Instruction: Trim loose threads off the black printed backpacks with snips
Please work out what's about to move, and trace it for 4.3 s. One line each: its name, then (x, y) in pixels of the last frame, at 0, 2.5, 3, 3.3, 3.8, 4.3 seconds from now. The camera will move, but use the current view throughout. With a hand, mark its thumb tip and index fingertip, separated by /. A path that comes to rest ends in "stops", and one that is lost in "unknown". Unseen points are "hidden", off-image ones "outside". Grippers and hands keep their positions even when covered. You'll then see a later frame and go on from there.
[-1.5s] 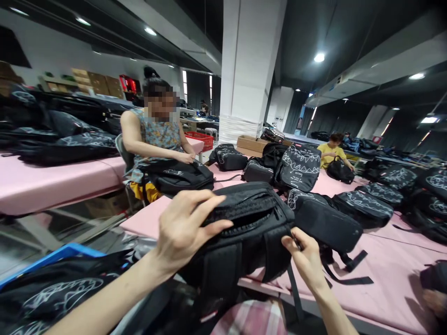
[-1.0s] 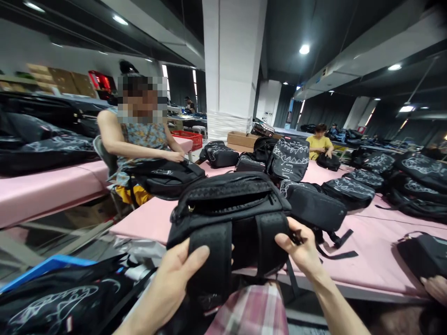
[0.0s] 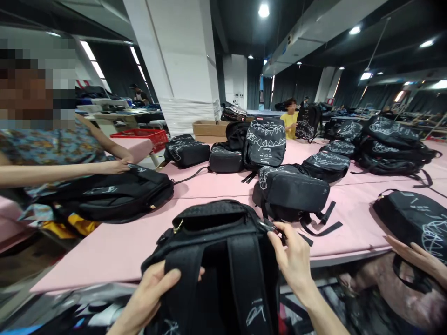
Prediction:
black printed backpack: (213, 274) (221, 313) (223, 310) (221, 313) (221, 318) outside
thread snips: (272, 230) (306, 293) (308, 296) (306, 295) (302, 277) (275, 267)
right hand: (274, 232)/(273, 227) (308, 296)/(302, 291) (312, 300)/(305, 295) (310, 298)/(304, 296) (301, 281)/(299, 275) (253, 266)/(250, 270)

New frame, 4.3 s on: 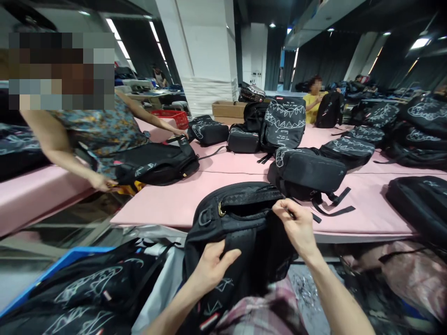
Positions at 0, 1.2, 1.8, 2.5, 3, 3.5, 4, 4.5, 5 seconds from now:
black printed backpack: (237, 249) (233, 245) (234, 246) (236, 237) (244, 232) (244, 222) (240, 220) (233, 221) (231, 225)
thread snips: (290, 214) hidden hidden hidden (271, 194) (272, 219) (245, 224) (232, 222) (231, 223)
left hand: (237, 248)/(238, 255) (238, 245)/(237, 257) (239, 244)/(241, 250) (223, 211)/(227, 210) (230, 184)/(233, 187) (229, 211)/(232, 216) (226, 217)/(229, 220) (218, 220)/(219, 227) (218, 223)/(218, 232)
right hand: (272, 211)/(269, 215) (260, 220)/(262, 227) (262, 218)/(258, 221) unknown

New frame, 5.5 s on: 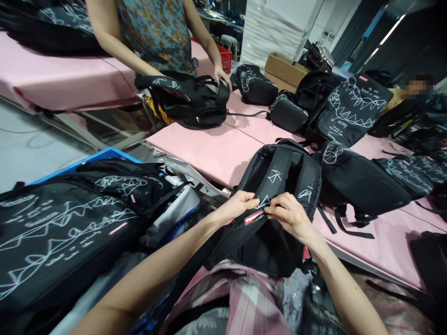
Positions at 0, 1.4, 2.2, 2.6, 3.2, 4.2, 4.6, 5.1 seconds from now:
thread snips: (268, 213) (279, 240) (296, 225) (291, 227) (289, 225) (287, 228) (275, 237) (280, 234)
left hand: (264, 202)/(258, 209) (281, 208)/(276, 216) (277, 218)/(261, 224) (274, 219)/(261, 228) (274, 221)/(261, 229) stops
right hand: (270, 214)/(263, 213) (285, 248)/(283, 241) (299, 231)/(297, 224) (292, 228)/(288, 223) (294, 229)/(289, 223) (290, 233)/(285, 227) (281, 240)/(276, 234) (287, 235)/(282, 231)

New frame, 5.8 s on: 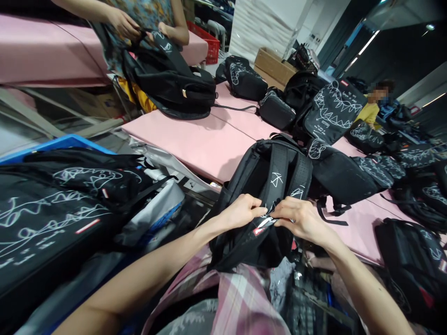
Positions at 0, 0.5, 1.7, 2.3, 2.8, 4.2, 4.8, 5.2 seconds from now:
black printed backpack: (263, 205) (262, 204) (260, 199) (268, 180) (271, 175) (267, 197) (258, 198) (259, 196)
thread snips: (267, 221) (258, 245) (311, 196) (313, 165) (308, 165) (317, 196) (314, 195) (311, 194)
left hand: (267, 211)/(254, 218) (266, 209)/(253, 217) (244, 175)/(241, 180) (290, 135)/(289, 139) (301, 142)/(298, 147) (234, 188)/(239, 167) unknown
right hand: (274, 223)/(270, 220) (264, 239)/(261, 237) (300, 197)/(301, 194) (309, 163)/(304, 169) (306, 164)/(299, 170) (309, 194)/(305, 199) (306, 194)/(302, 199) (301, 195)/(299, 196)

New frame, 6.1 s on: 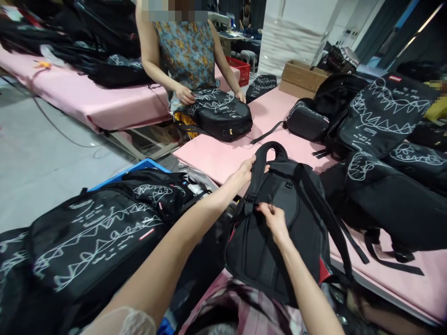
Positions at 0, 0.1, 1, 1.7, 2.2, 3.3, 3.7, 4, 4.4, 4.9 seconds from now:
black printed backpack: (279, 231) (280, 228) (281, 232) (283, 236) (282, 238) (287, 239) (284, 235) (289, 238) (291, 240) (296, 241)
thread snips: (270, 204) (262, 204) (265, 221) (253, 226) (266, 223) (272, 235) (310, 249) (390, 315) (384, 305) (395, 310)
left hand: (255, 156)/(265, 161) (256, 154)/(264, 160) (249, 211)/(245, 219) (249, 214)/(246, 222) (250, 216)/(247, 226) (259, 227)/(257, 234) (257, 229)/(255, 232) (265, 233)/(264, 218) (344, 275)/(343, 266) (374, 274)/(356, 275)
right hand: (264, 206)/(263, 208) (248, 205)/(251, 208) (265, 224)/(267, 217) (259, 229)/(259, 224) (267, 227)/(266, 223) (263, 233)/(261, 232) (288, 237)/(284, 241) (377, 303)/(374, 293) (363, 291)/(360, 280) (384, 310)/(386, 298)

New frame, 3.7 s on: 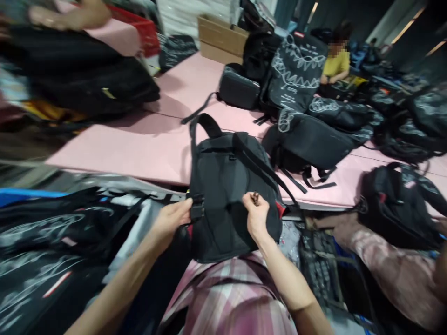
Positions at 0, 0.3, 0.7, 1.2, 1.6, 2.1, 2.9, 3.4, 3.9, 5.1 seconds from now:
black printed backpack: (232, 197) (237, 198) (239, 199) (244, 198) (246, 196) (250, 198) (249, 199) (250, 199) (250, 200) (241, 195)
thread snips: (255, 198) (318, 216) (312, 211) (318, 210) (305, 210) (309, 215) (306, 211) (306, 213) (304, 213) (304, 201)
left hand: (199, 202)/(202, 208) (207, 202)/(201, 188) (283, 204)/(283, 199) (303, 195)/(294, 201) (304, 195)/(294, 202) (307, 199)/(299, 204) (292, 198)/(292, 208) (297, 199)/(292, 209) (300, 200)/(294, 210) (298, 205)/(296, 209)
right hand: (233, 197)/(232, 202) (310, 213)/(310, 208) (300, 209)/(299, 204) (312, 214)/(313, 206) (310, 213)/(309, 211) (314, 216)/(311, 213) (310, 215)/(307, 209) (310, 214)/(307, 209) (309, 214)/(305, 210) (304, 192)/(297, 191)

